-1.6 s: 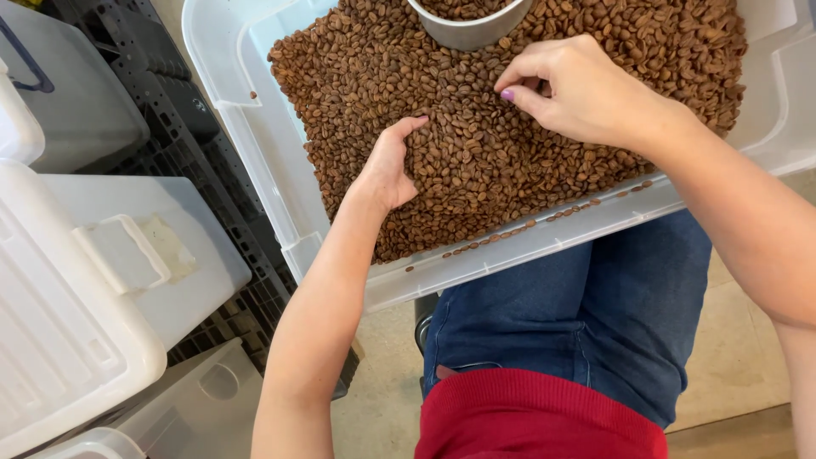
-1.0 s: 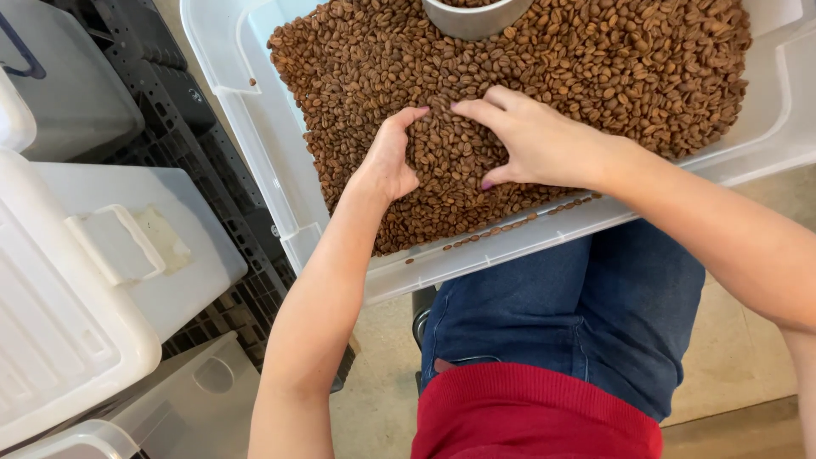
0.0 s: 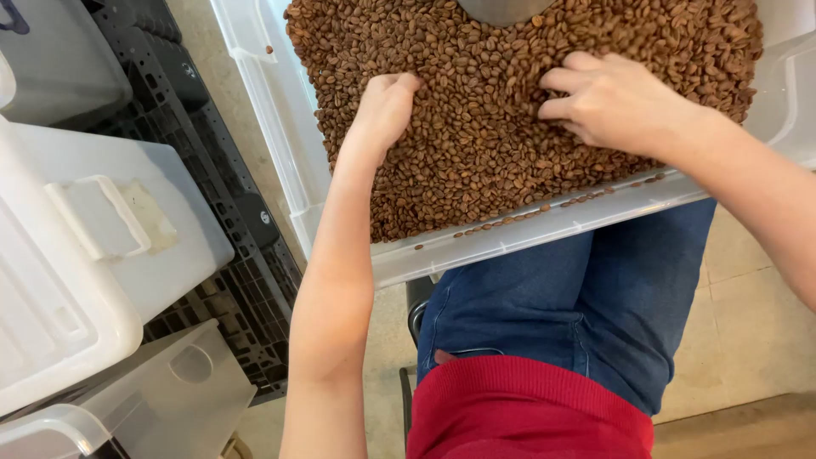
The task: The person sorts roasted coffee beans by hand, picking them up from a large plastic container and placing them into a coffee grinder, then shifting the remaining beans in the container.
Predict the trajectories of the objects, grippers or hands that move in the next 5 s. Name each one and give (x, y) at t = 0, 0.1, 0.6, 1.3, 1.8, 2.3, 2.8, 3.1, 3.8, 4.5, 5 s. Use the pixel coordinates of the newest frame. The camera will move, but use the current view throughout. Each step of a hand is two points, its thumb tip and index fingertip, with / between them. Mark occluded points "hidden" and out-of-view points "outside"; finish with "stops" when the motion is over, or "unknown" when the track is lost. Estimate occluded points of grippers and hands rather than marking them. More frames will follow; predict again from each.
left hand: (409, 83)/(414, 85) (400, 80)/(408, 81) (386, 69)/(385, 69) (374, 70)/(371, 68) (387, 69)/(379, 67) (390, 71)/(377, 65) (390, 73)/(378, 68) (390, 72)/(379, 69) (391, 72)/(383, 70) (395, 76)/(389, 74) (396, 76)/(390, 74)
right hand: (572, 116)/(546, 108) (580, 109)/(562, 100) (567, 125)/(580, 51) (452, 191)/(437, 165) (625, 62)/(619, 48) (614, 52)/(612, 44) (604, 57)/(599, 65) (611, 57)/(599, 41) (602, 84)/(584, 77) (528, 165)/(514, 161) (525, 134)/(521, 131)

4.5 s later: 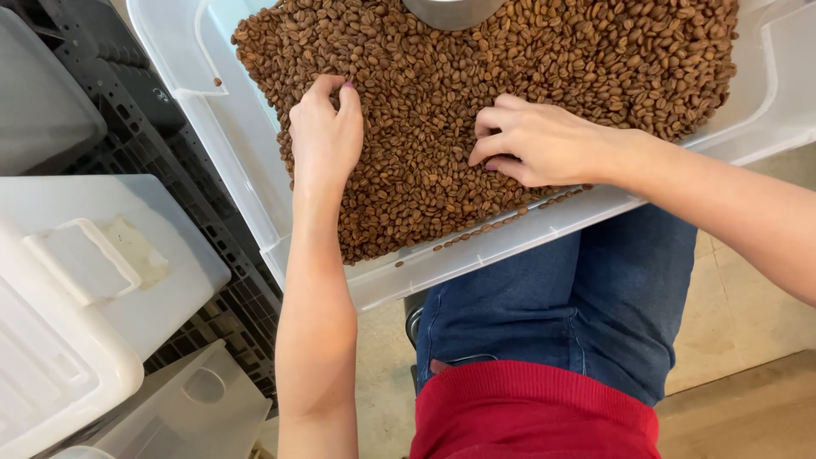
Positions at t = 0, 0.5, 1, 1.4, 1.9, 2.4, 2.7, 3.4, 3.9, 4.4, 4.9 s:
roasted coffee beans: (462, 112) (462, 110) (464, 111) (479, 99) (470, 98) (471, 95) (471, 92) (472, 91) (467, 95) (469, 96) (476, 93)
left hand: (347, 90)/(344, 86) (348, 90)/(345, 87) (324, 88)/(328, 82) (370, 103)/(373, 108) (372, 100)/(398, 110) (373, 99)/(398, 110) (374, 97)/(406, 109) (378, 90)/(414, 101) (378, 89)/(407, 96) (380, 88)/(412, 96) (380, 85)/(399, 97)
right hand: (497, 166)/(483, 163) (487, 137)/(483, 135) (504, 66)/(487, 54) (491, 131)/(507, 79) (489, 126)/(475, 77) (431, 179)/(421, 174) (432, 173)/(426, 166) (493, 107)/(464, 113) (411, 142)/(395, 129) (408, 145)/(395, 132) (455, 111)/(452, 117)

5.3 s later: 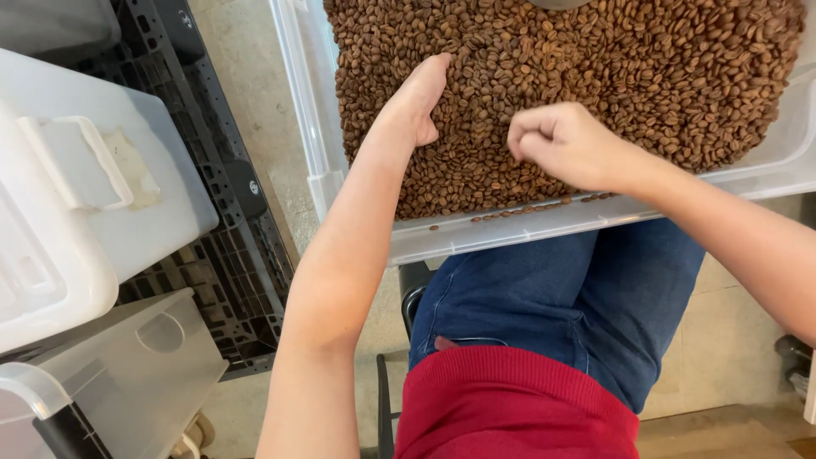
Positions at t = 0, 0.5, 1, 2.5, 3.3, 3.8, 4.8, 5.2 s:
left hand: (445, 53)/(455, 76) (446, 55)/(460, 75) (446, 54)/(459, 77) (448, 56)/(475, 72) (454, 61)/(482, 71) (457, 65)/(476, 76) stops
right hand: (534, 145)/(521, 165) (478, 199)/(462, 193) (470, 199)/(477, 197) (575, 22)/(558, 16) (528, 59)/(526, 57) (556, 55)/(537, 53) (572, 47)/(554, 34) (510, 121)/(498, 73)

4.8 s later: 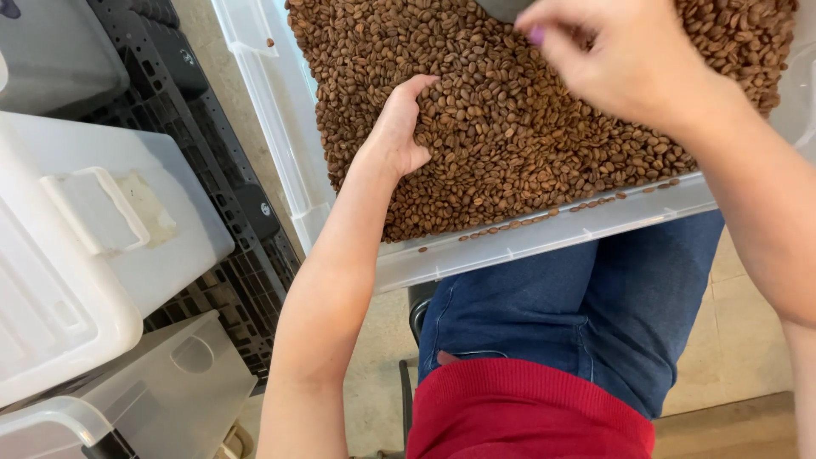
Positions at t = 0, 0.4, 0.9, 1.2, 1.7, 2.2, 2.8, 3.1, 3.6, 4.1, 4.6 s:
right hand: (538, 51)/(518, 40) (487, 130)/(470, 83) (511, 123)/(487, 101) (523, 95)/(505, 83) (553, 155)/(537, 131) (564, 93)/(561, 81) (527, 61)/(524, 61) (556, 71)/(547, 69) (540, 91)/(530, 81) (568, 59)/(564, 56) (547, 95)/(541, 78)

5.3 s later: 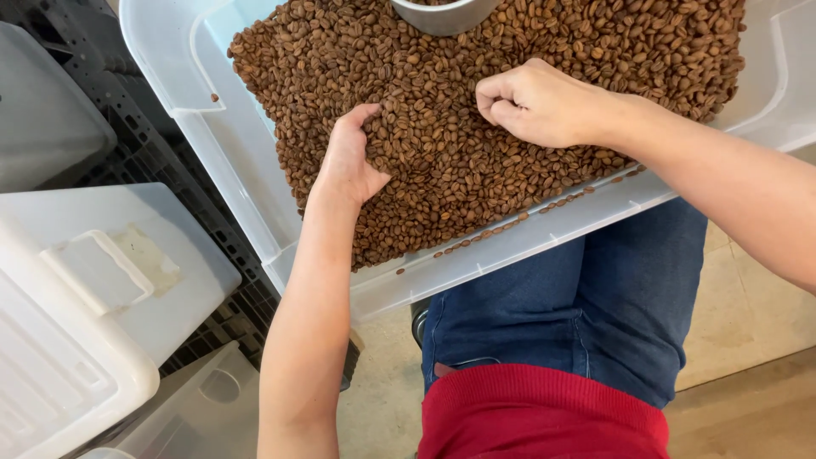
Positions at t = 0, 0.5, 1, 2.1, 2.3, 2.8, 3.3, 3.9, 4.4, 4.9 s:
roasted coffee beans: (467, 119) (466, 117) (466, 117) (470, 109) (470, 107) (473, 102) (470, 109) stops
left hand: (372, 107)/(400, 108) (374, 106)/(401, 108) (374, 107)/(401, 108) (375, 105)/(402, 106) (379, 105)/(403, 105) (384, 101)/(401, 106) (360, 93)/(380, 102) (397, 109)/(409, 115) (404, 98)/(397, 116) (406, 116)/(416, 125)
right hand: (502, 109)/(507, 126) (502, 41)/(496, 31) (485, 50)/(479, 33) (488, 55)/(486, 59) (481, 28)/(479, 38) outside/(524, 10) (516, 0)/outside (524, 91)/(501, 82) (498, 117)/(486, 116) outside

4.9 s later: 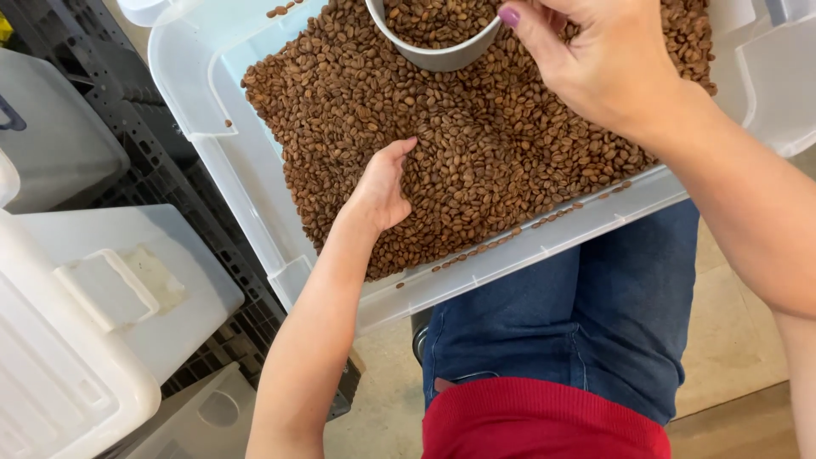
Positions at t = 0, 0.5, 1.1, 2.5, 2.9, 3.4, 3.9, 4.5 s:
left hand: (409, 139)/(419, 148) (418, 131)/(430, 139) (425, 125)/(424, 133) (432, 128)/(462, 135) (430, 132)/(458, 141) (426, 135)/(456, 143) (381, 108)/(418, 106) (365, 124)/(386, 101)
right hand: (509, 13)/(503, 10) (502, 182)/(478, 130) (502, 150)/(482, 136) (490, 149)/(477, 146) (459, 174)/(452, 169) (462, 138)/(468, 143) (541, 17)/(566, 43) (463, 170)/(457, 160)

